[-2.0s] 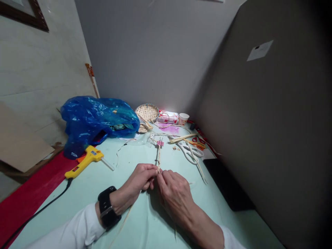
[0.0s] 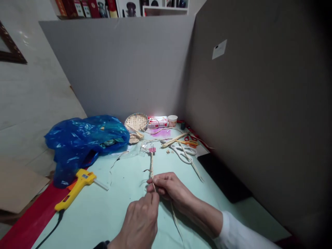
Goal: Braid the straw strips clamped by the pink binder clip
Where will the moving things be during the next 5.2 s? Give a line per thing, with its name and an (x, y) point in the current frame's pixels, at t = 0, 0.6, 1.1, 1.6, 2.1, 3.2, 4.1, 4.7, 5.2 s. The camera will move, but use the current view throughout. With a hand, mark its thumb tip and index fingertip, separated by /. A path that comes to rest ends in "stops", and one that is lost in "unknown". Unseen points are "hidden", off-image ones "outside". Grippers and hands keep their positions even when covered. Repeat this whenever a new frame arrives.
left hand: (149, 208)/(158, 203) (159, 182)/(155, 186) (155, 185)/(154, 189) (156, 182)/(150, 188) (156, 184)/(148, 188) (152, 186)/(147, 194) (157, 199)/(152, 209) (156, 183)/(152, 185) (155, 185)/(149, 193)
right hand: (152, 179)/(148, 186) (152, 181)/(156, 189) (154, 181)/(155, 179) (155, 184)/(157, 188) (156, 189)/(153, 194) (148, 184)/(156, 192) (150, 182)/(149, 188) (153, 185)/(150, 186) (156, 188)/(158, 193)

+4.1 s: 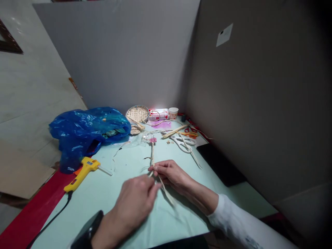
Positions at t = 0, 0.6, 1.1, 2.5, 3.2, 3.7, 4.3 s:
braided straw strips: (153, 166) (154, 167) (154, 166) (151, 165) (150, 154) (150, 143) (151, 143)
pink binder clip: (153, 140) (153, 140) (153, 140) (152, 139) (152, 129) (159, 121) (155, 135)
left hand: (159, 182)/(154, 191) (158, 167)/(153, 170) (157, 170)/(152, 177) (154, 171)/(150, 179) (152, 161)/(148, 167) (151, 147)/(149, 152) (150, 146)/(149, 150)
right hand: (152, 167)/(151, 172) (155, 170)/(152, 171) (158, 172)/(160, 178) (151, 138)/(151, 138) (155, 128)/(155, 131) (158, 121)/(159, 121) (156, 133)/(156, 134)

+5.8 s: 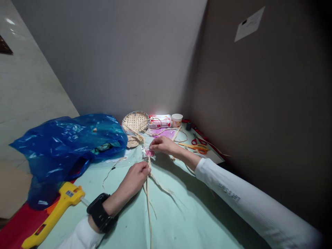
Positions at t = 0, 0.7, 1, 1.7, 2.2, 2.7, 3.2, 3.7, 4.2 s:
left hand: (151, 168)/(148, 174) (151, 163)/(147, 170) (152, 166)/(150, 172) (154, 170)/(149, 174) (153, 171)/(152, 179) (151, 173)/(152, 182) (153, 176)/(153, 186) (157, 174)/(152, 187) unknown
right hand: (152, 148)/(151, 150) (153, 146)/(152, 149) (156, 150)/(156, 152) (155, 170)/(156, 178) (156, 168)/(153, 175) (158, 173)/(152, 179) (157, 172)/(155, 179) (157, 170)/(156, 176) (158, 172)/(154, 179)

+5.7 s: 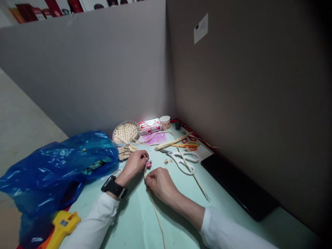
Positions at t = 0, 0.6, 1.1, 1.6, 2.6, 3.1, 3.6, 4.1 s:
braided straw strips: (145, 174) (144, 175) (145, 173) (145, 176) (146, 181) stops
left hand: (147, 159)/(149, 160) (147, 160)/(149, 159) (145, 157)/(148, 159) (145, 164)/(150, 160) (149, 182)/(147, 180) (153, 191)/(149, 188) (147, 188)/(148, 192) (151, 187)/(148, 194)
right hand: (152, 180)/(148, 189) (151, 182)/(148, 191) (150, 177)/(146, 185) (151, 182)/(148, 190) (150, 182)/(148, 191) (150, 182)/(148, 191) (154, 185)/(152, 192) (155, 190)/(153, 192)

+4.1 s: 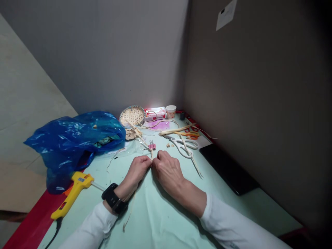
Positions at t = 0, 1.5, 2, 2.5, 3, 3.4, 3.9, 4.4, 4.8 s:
left hand: (154, 161)/(151, 167) (153, 163)/(150, 171) (155, 172)/(158, 173) (153, 159)/(153, 158) (157, 161)/(155, 161) (158, 160)/(153, 166) stops
right hand: (158, 165)/(155, 166) (154, 160)/(153, 167) (156, 161)/(154, 167) (158, 159)/(154, 165) (160, 161)/(155, 165) (161, 162)/(159, 164) (165, 160)/(163, 167) (183, 140)/(179, 142) (161, 163)/(161, 167)

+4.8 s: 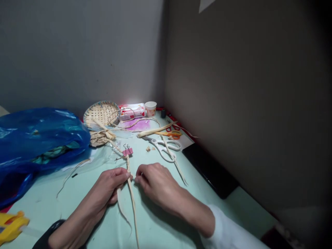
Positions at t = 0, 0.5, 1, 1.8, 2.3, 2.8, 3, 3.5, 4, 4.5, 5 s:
single loose straw strip: (174, 160) (175, 160) (177, 160) (136, 173) (135, 177) (134, 174) (133, 175) (154, 191) (159, 225) (173, 213) (172, 228)
right hand: (138, 176)/(140, 180) (160, 144)/(159, 146) (163, 141)/(161, 144) (143, 167)/(141, 170) (139, 171)/(136, 176) (137, 167)/(137, 170) (137, 170)/(136, 175) (141, 176)/(135, 180) (137, 179)/(136, 186) (137, 176)/(137, 181) (135, 176)/(135, 182)

